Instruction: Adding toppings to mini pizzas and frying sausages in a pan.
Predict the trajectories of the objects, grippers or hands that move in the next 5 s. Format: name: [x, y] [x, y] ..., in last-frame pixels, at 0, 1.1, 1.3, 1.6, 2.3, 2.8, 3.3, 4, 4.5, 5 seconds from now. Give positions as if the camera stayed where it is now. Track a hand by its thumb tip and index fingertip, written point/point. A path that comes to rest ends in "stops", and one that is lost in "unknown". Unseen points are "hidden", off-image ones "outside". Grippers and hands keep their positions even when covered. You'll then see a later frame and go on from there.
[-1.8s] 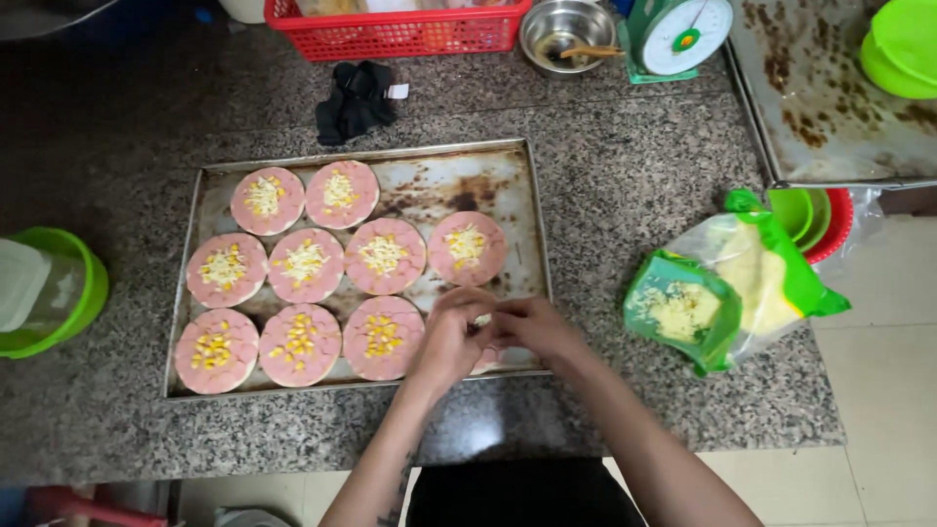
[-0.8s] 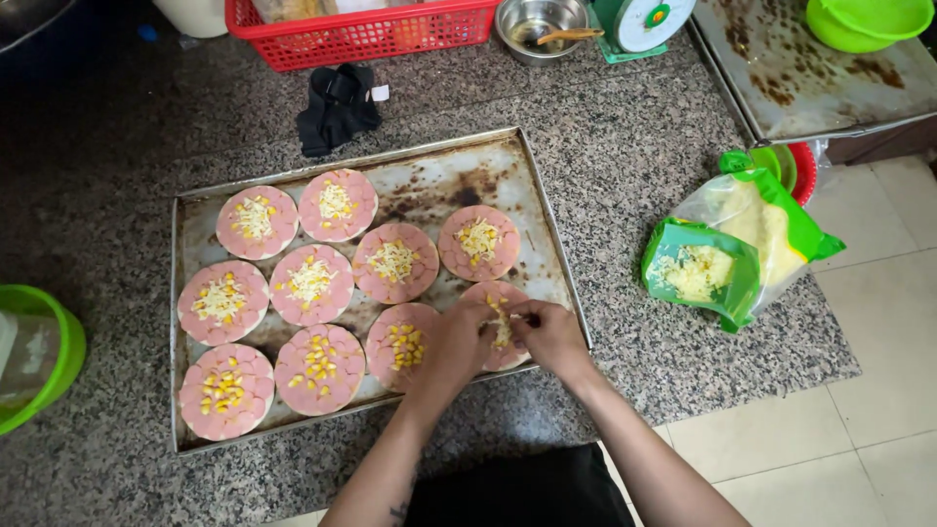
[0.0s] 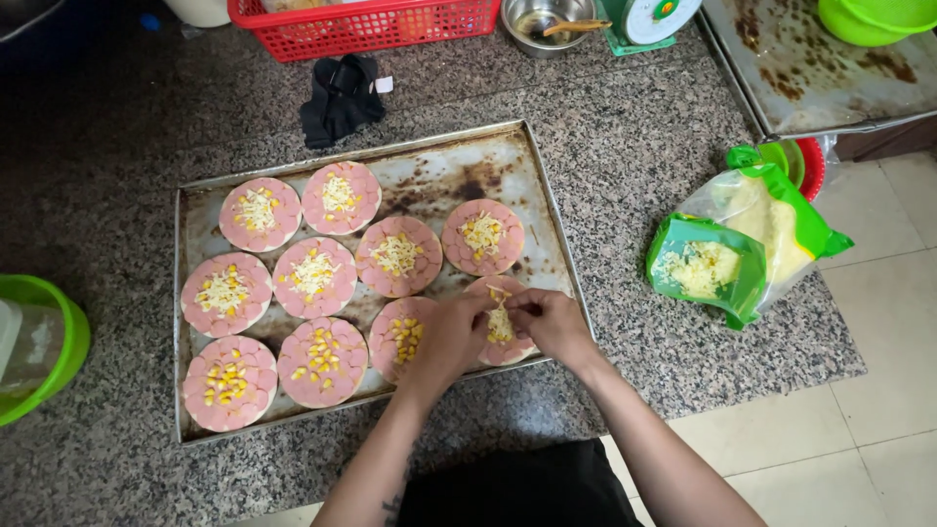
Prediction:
green and clear bag of shredded cheese: [741, 242] [741, 242] [741, 242] [741, 242] [741, 242] [741, 242] [741, 242] [758, 227] stops
left hand: [487, 322]/[500, 313] [480, 336]/[489, 325] [484, 337]/[497, 319] [462, 329]/[477, 311] [378, 364]/[390, 338] [382, 361]/[393, 328] [421, 356]/[403, 318] [711, 258]/[696, 253] [671, 269]/[669, 264] [663, 270]/[667, 262]
right hand: [513, 319]/[506, 311] [524, 314]/[512, 309] [525, 315]/[512, 309] [516, 309]/[504, 299] [404, 310]/[411, 314] [420, 287]/[410, 308] [456, 291]/[438, 298] [738, 258]/[720, 247] [707, 276]/[698, 249] [697, 281]/[689, 268]

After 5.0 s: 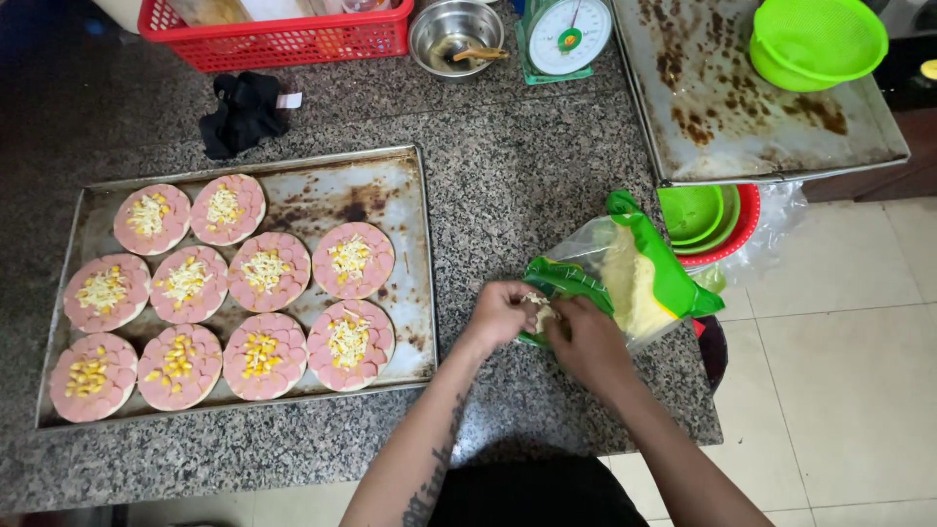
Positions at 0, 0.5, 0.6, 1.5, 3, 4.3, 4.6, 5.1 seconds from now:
pinch of shredded cheese: hidden hidden hidden hidden [389, 317] [272, 358] stops
left hand: [531, 308]/[540, 299] [524, 324]/[541, 306] [525, 328]/[547, 306] [533, 318]/[541, 319] [388, 330]/[397, 318] [241, 358]/[259, 342] [239, 367]/[254, 355] [243, 377]/[260, 360]
right hand: [548, 325]/[550, 310] [569, 335]/[571, 327] [569, 335]/[571, 325] [568, 326]/[566, 319] [387, 298]/[391, 305] [279, 355]/[279, 344] [278, 362]/[281, 351] [271, 350]/[278, 340]

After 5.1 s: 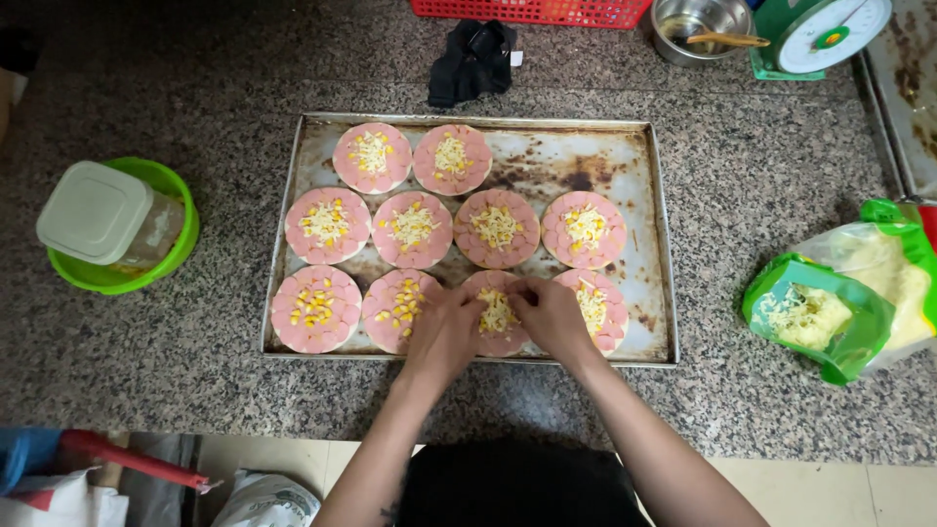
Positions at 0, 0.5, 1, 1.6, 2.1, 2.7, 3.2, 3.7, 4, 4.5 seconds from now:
left hand: [476, 325]/[485, 311] [475, 328]/[481, 314] [476, 323]/[497, 301] [497, 298]/[514, 288] [806, 301]/[808, 295] [801, 287]/[792, 295] [762, 293]/[765, 287] [545, 305]/[552, 296] [489, 309]/[502, 299] [488, 298]/[500, 290]
right hand: [511, 303]/[509, 294] [521, 298]/[512, 286] [519, 312]/[508, 299] [567, 300]/[558, 292] [829, 303]/[819, 296] [869, 301]/[850, 291] [752, 283]/[725, 289] [525, 307]/[521, 299] [509, 304]/[504, 294] [512, 305]/[505, 297]

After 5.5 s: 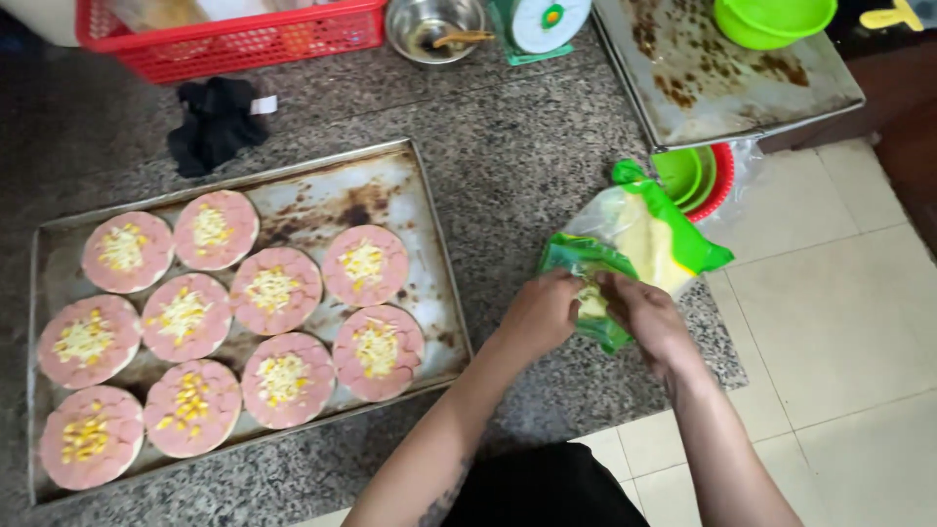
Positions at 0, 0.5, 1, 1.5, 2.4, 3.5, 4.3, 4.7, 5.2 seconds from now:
green and clear bag of shredded cheese: [630, 252] [624, 253] [626, 252] [626, 253] [628, 252] [625, 272] stops
pinch of shredded cheese: hidden hidden [573, 301] [570, 290] [565, 289] [381, 327] [221, 387] [232, 391] [220, 395]
left hand: [575, 304]/[582, 291] [578, 305]/[580, 297] [574, 295]/[576, 293] [571, 280]/[574, 274] [570, 285]/[571, 295] [367, 338]/[383, 332] [128, 429]/[146, 402] [153, 414]/[174, 402] [150, 408]/[164, 383]
right hand: [619, 272]/[603, 274] [621, 284]/[606, 282] [590, 306]/[586, 289] [586, 309]/[585, 299] [598, 304]/[592, 302] [365, 326]/[379, 315] [197, 395]/[214, 393] [198, 402]/[209, 393] [177, 397]/[186, 388]

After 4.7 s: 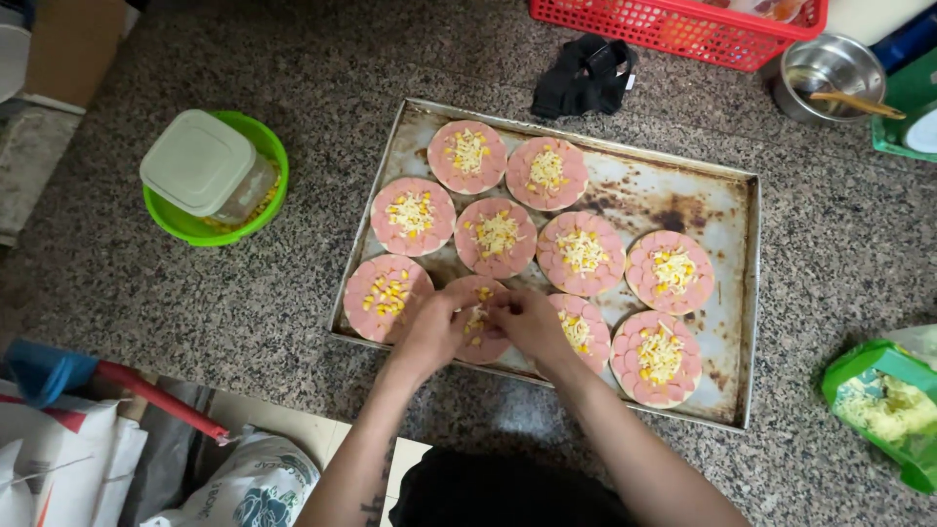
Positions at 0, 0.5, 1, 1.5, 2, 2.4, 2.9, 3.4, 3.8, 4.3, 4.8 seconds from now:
left hand: [472, 314]/[484, 311] [475, 309]/[487, 291] [468, 330]/[477, 294] [473, 325]/[470, 307] [476, 309]/[486, 298] [475, 316]/[483, 303] [458, 315]/[464, 306] [459, 322]/[469, 304] [463, 342]/[476, 331] [487, 325]/[489, 321] [910, 412]/[909, 403]
right hand: [482, 317]/[482, 313] [485, 307]/[483, 301] [491, 313]/[482, 304] [484, 310]/[482, 301] [481, 312]/[483, 308] [490, 317]/[483, 304] [503, 272]/[489, 277] [525, 266]/[505, 270] [530, 277]/[508, 285] [586, 297]/[554, 296] [925, 395]/[900, 390]

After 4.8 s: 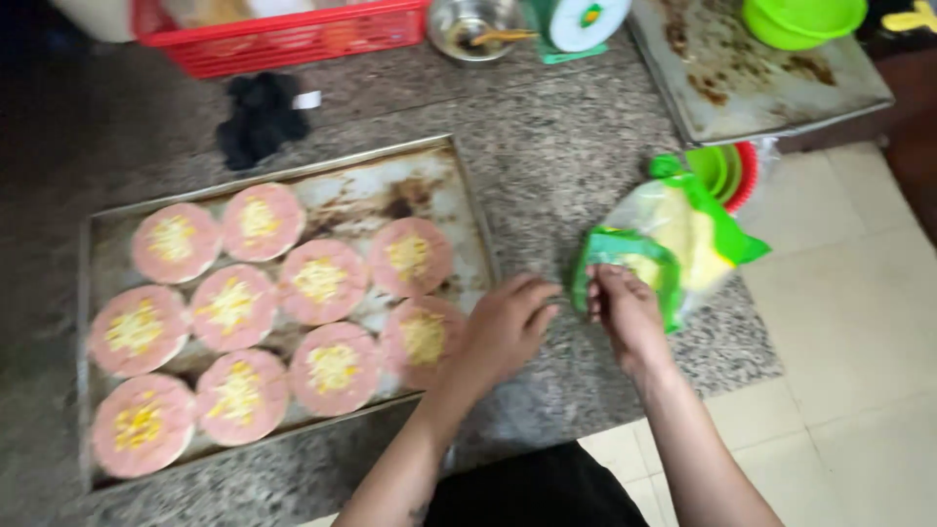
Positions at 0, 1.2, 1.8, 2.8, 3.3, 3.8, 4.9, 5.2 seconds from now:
green and clear bag of shredded cheese: [666, 246] [666, 246] [666, 246] [666, 246] [666, 246] [666, 246] [659, 238] [643, 245]
left hand: [555, 301]/[561, 291] [549, 291]/[553, 287] [215, 399]/[224, 389] [133, 415]/[126, 389] [89, 425]/[101, 415] [85, 444]/[78, 402] [636, 283]/[629, 283] [618, 289]/[612, 290]
right hand: [604, 269]/[590, 273] [561, 277]/[549, 281] [281, 375]/[278, 357] [148, 363]/[153, 372] [100, 383]/[124, 387] [90, 375]/[95, 384] [678, 277]/[661, 265] [644, 287]/[640, 266]

